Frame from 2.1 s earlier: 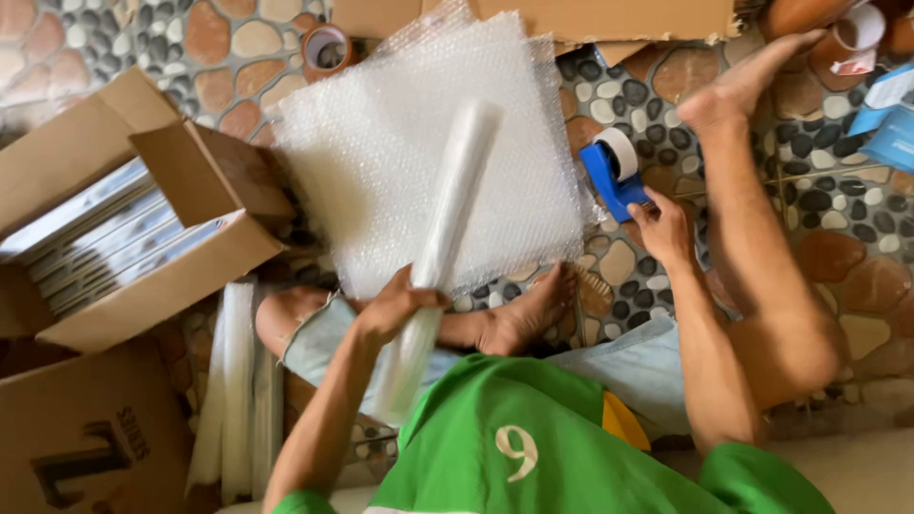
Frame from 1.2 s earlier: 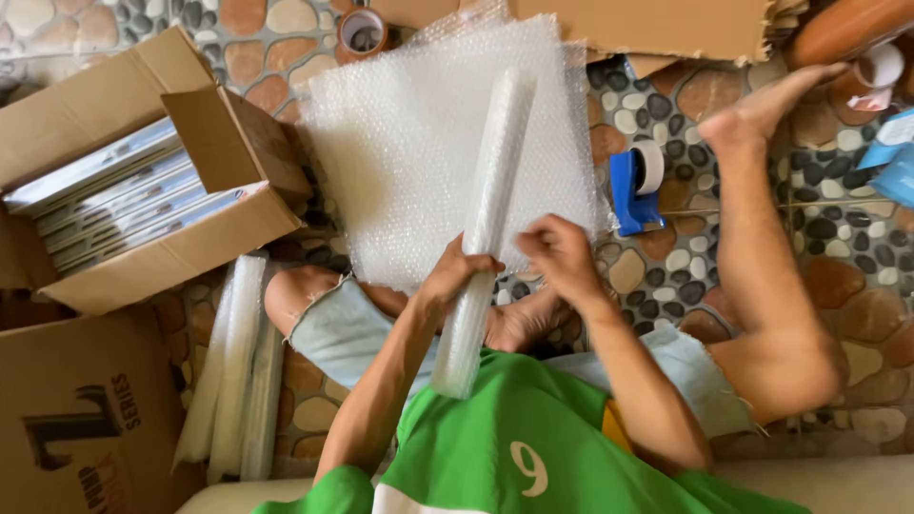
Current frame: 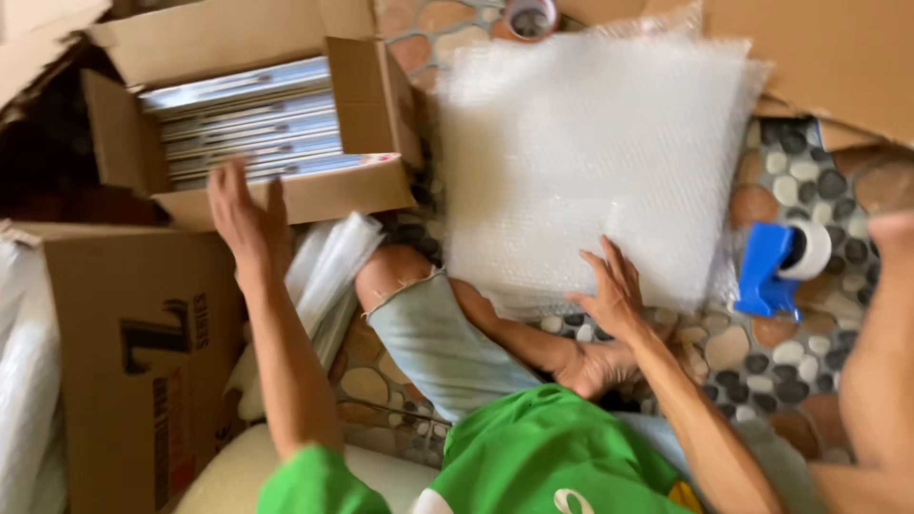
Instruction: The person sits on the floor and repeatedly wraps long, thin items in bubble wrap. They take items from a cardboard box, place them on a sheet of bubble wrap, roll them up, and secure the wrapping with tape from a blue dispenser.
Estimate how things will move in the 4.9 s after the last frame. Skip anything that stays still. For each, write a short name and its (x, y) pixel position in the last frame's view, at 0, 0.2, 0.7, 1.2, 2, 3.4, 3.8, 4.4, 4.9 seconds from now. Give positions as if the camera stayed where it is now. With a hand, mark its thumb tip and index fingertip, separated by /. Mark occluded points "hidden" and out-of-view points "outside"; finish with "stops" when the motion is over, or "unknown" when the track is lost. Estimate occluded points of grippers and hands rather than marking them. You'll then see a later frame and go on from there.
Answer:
long slim product box: hidden hidden (247, 100) (414, 201) (599, 235) (576, 230) (567, 248) (584, 246) (608, 183)
bubble wrap sheet: (588, 171) (588, 171) (588, 171) (588, 171) (588, 171) (598, 155) (584, 162) (592, 157) (609, 134)
left hand: (279, 183)/(251, 161) (278, 103)/(267, 51) (265, 116)/(246, 96) (426, 189)/(428, 179) (607, 270)/(606, 215) (568, 215)/(560, 188) (565, 262)/(559, 229) (588, 252)/(556, 227) (598, 194)/(587, 174)
right hand: (569, 296)/(584, 251) (583, 293)/(588, 278) (588, 303)/(592, 295) (584, 292)/(581, 283) (599, 285)/(599, 288) (710, 250)/(735, 232) (658, 285)/(677, 267) (670, 272)/(706, 252) (609, 176)/(642, 151)

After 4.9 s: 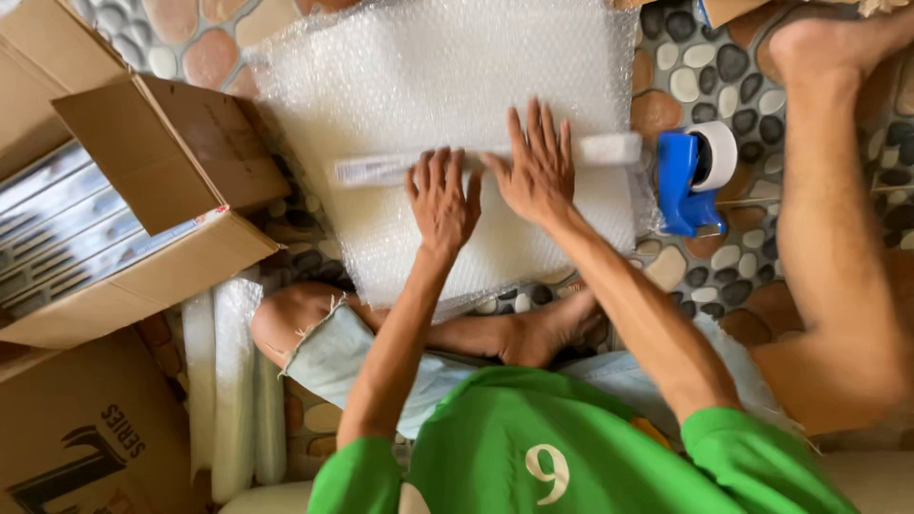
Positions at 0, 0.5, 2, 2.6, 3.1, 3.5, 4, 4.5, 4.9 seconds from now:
long slim product box: (486, 160) (479, 59) (509, 267) (518, 283) (126, 413) (229, 397) stops
bubble wrap sheet: (464, 107) (480, 52) (510, 270) (517, 286) (127, 412) (229, 397) stops
long slim product box: hidden hidden hidden hidden hidden hidden hidden (30, 203) (214, 266)
bubble wrap sheet: hidden hidden (439, 180) (439, 180) (439, 180) (439, 180) (450, 153) stops
left hand: (480, 173)/(461, 154) (496, 11)/outside (526, 317)/(502, 276) (506, 373)/(514, 334) (200, 392)/(158, 427) (131, 250)/(123, 223) (75, 141)/(76, 124) (113, 178)/(44, 156) (258, 218)/(225, 218)
right hand: (481, 155)/(511, 111) (475, 113)/(505, 20) (689, 255)/(699, 252) (471, 319)/(483, 286) (477, 295)/(474, 237) (482, 278)/(486, 236) (496, 269)/(502, 257) (483, 273)/(488, 255) (490, 270)/(490, 260)

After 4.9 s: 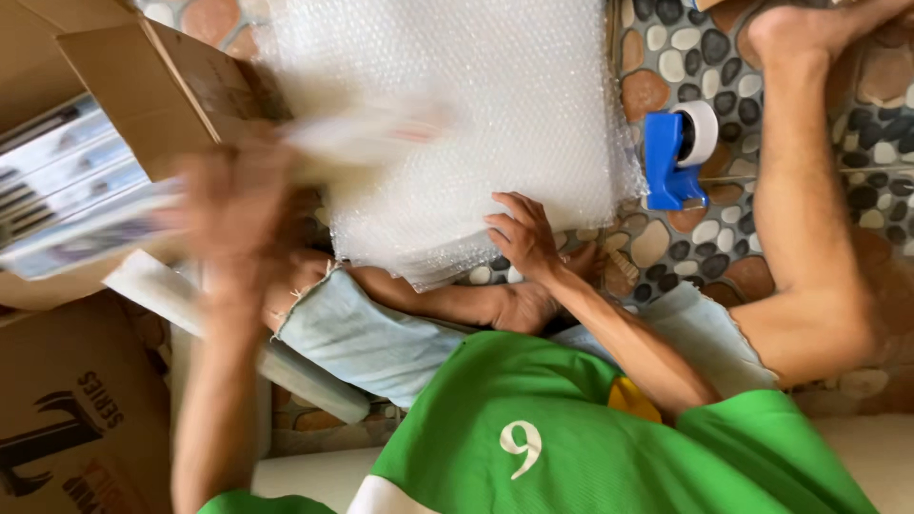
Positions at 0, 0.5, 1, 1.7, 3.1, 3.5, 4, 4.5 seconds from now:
long slim product box: (228, 193) (460, 164) (468, 167) (469, 163) (457, 171) (457, 186) (461, 192) (467, 191)
bubble wrap sheet: (450, 114) (444, 114) (444, 114) (442, 108) (442, 100) (445, 101) (451, 104) (439, 85)
left hand: (273, 149)/(242, 143) (484, 185)/(480, 132) (466, 181)/(462, 157) (464, 172)/(458, 163) (358, 153)/(354, 134) (452, 196)/(436, 177) (459, 214)/(435, 186) (457, 209)/(431, 187)
right hand: (489, 230)/(488, 220) (510, 237)/(506, 222) (516, 232)/(512, 220) (523, 189)/(531, 142) (532, 176)/(536, 160) (534, 182)/(549, 155) (540, 196)/(560, 165) (517, 202)/(521, 177)

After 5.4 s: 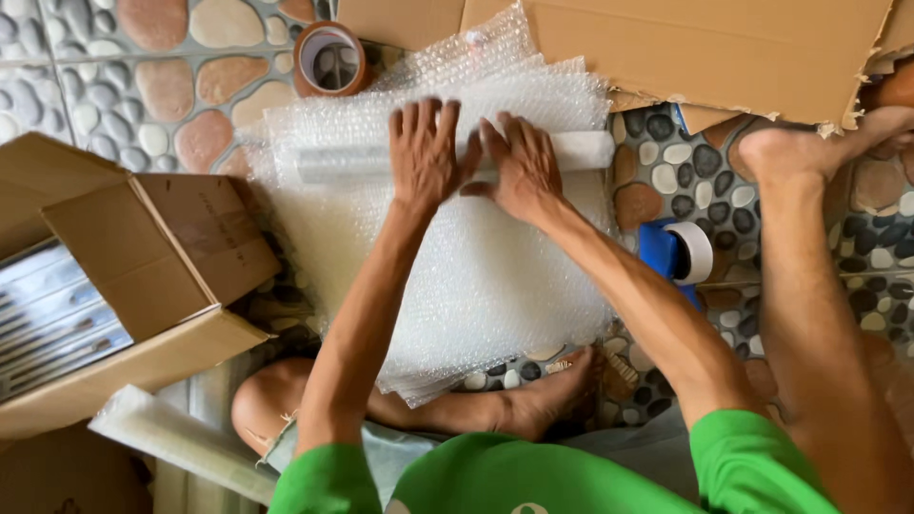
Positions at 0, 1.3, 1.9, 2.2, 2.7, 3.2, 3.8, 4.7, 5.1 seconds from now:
long slim product box: (200, 454) (200, 454) (200, 454) (200, 454) (200, 454) (200, 454) (139, 477) (165, 512) (165, 512)
bubble wrap sheet: (200, 454) (200, 454) (200, 454) (200, 454) (200, 454) (200, 454) (139, 477) (165, 512) (165, 512)
long slim product box: (454, 157) (467, 344) (501, 340) (495, 359) (257, 383) (236, 468) outside outside outside
bubble wrap sheet: (454, 143) (467, 344) (501, 340) (495, 359) (257, 383) (236, 468) outside outside outside
long slim product box: hidden hidden hidden hidden hidden hidden hidden outside (173, 424)
left hand: (476, 127)/(453, 111) (493, 411)/(479, 372) (538, 413)/(511, 371) (519, 450)/(509, 401) (314, 442)/(237, 424) (244, 477)/(244, 463) outside/(99, 513) (82, 302)/outside (177, 401)/(155, 433)
right hand: (455, 193)/(485, 118) (684, 291)/(689, 285) (623, 364)/(625, 344) (497, 427)/(528, 357) (447, 403)/(455, 346) (498, 356)/(501, 333) (527, 348)/(534, 320) (519, 341)/(515, 330) (520, 347)/(517, 339)

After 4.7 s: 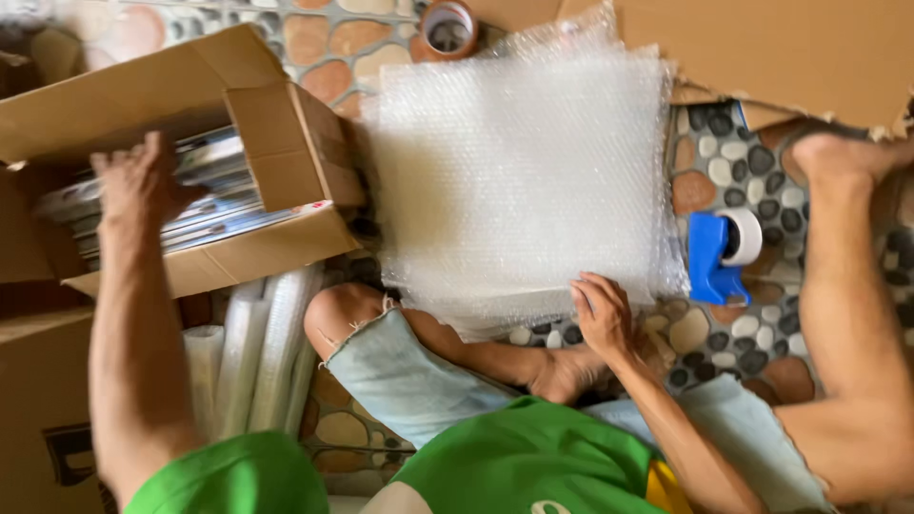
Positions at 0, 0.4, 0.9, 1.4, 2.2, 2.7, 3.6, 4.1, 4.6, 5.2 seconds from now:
long slim product box: (150, 174) (325, 244) (521, 238) (536, 243) (526, 238) (521, 240) (522, 259) (525, 255) (534, 228) (540, 123)
bubble wrap sheet: (521, 178) (521, 178) (521, 178) (521, 178) (530, 161) (528, 162) (524, 171) (526, 172) (531, 170) (543, 116)
left hand: (213, 194)/(162, 149) (328, 234)/(323, 239) (532, 250)/(533, 231) (561, 270)/(537, 221) (510, 223)/(505, 216) (515, 227)/(504, 219) (517, 276)/(504, 247) (534, 274)/(505, 250) (535, 213)/(513, 199) (565, 89)/(536, 79)
right hand: (576, 291)/(573, 282) (573, 302)/(570, 296) (567, 296)/(567, 294) (575, 290)/(573, 290) (642, 232)/(650, 229) (641, 234)/(646, 239) (605, 278)/(624, 255) (607, 278)/(627, 251) (541, 241)/(556, 210) (529, 158)/(568, 90)

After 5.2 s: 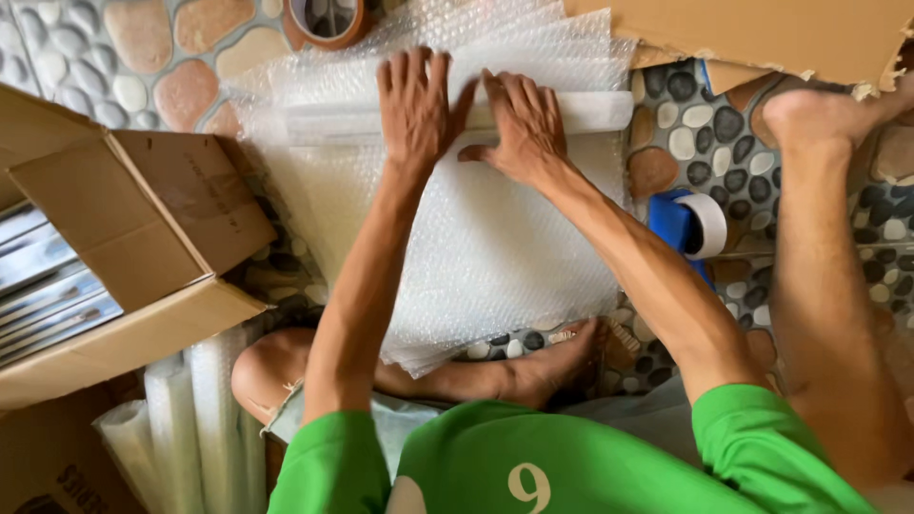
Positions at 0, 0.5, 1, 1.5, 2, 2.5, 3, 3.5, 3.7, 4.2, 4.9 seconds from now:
long slim product box: (457, 117) (401, 251) (490, 378) (484, 340) (506, 342) (144, 424) (149, 462) stops
bubble wrap sheet: (457, 111) (404, 257) (495, 393) (486, 350) (508, 348) (143, 427) (149, 462) stops
long slim product box: hidden hidden hidden hidden hidden hidden hidden outside outside (467, 242) (471, 236)
bubble wrap sheet: hidden (450, 198) (450, 198) (450, 198) (450, 198) (450, 198) (450, 198) (450, 198) (450, 198) (450, 198) (462, 167)
left hand: (479, 74)/(441, 66) (425, 265)/(441, 241) (512, 441)/(496, 391) (515, 393)/(486, 340) (523, 413)/(502, 364) (214, 461)/(130, 457) (78, 356)/outside (39, 277)/(2, 253) outside (454, 253)/(461, 233) (445, 230)/(438, 218)
right hand: (452, 160)/(485, 70) (506, 332)/(488, 244) (697, 264)/(706, 250) (689, 282)/(695, 280) (495, 379)/(541, 338) (478, 332)/(491, 274) (480, 316)/(486, 262) (503, 305)/(494, 280) (507, 314)/(499, 289) (503, 314)/(490, 300) (496, 230)/(508, 233)

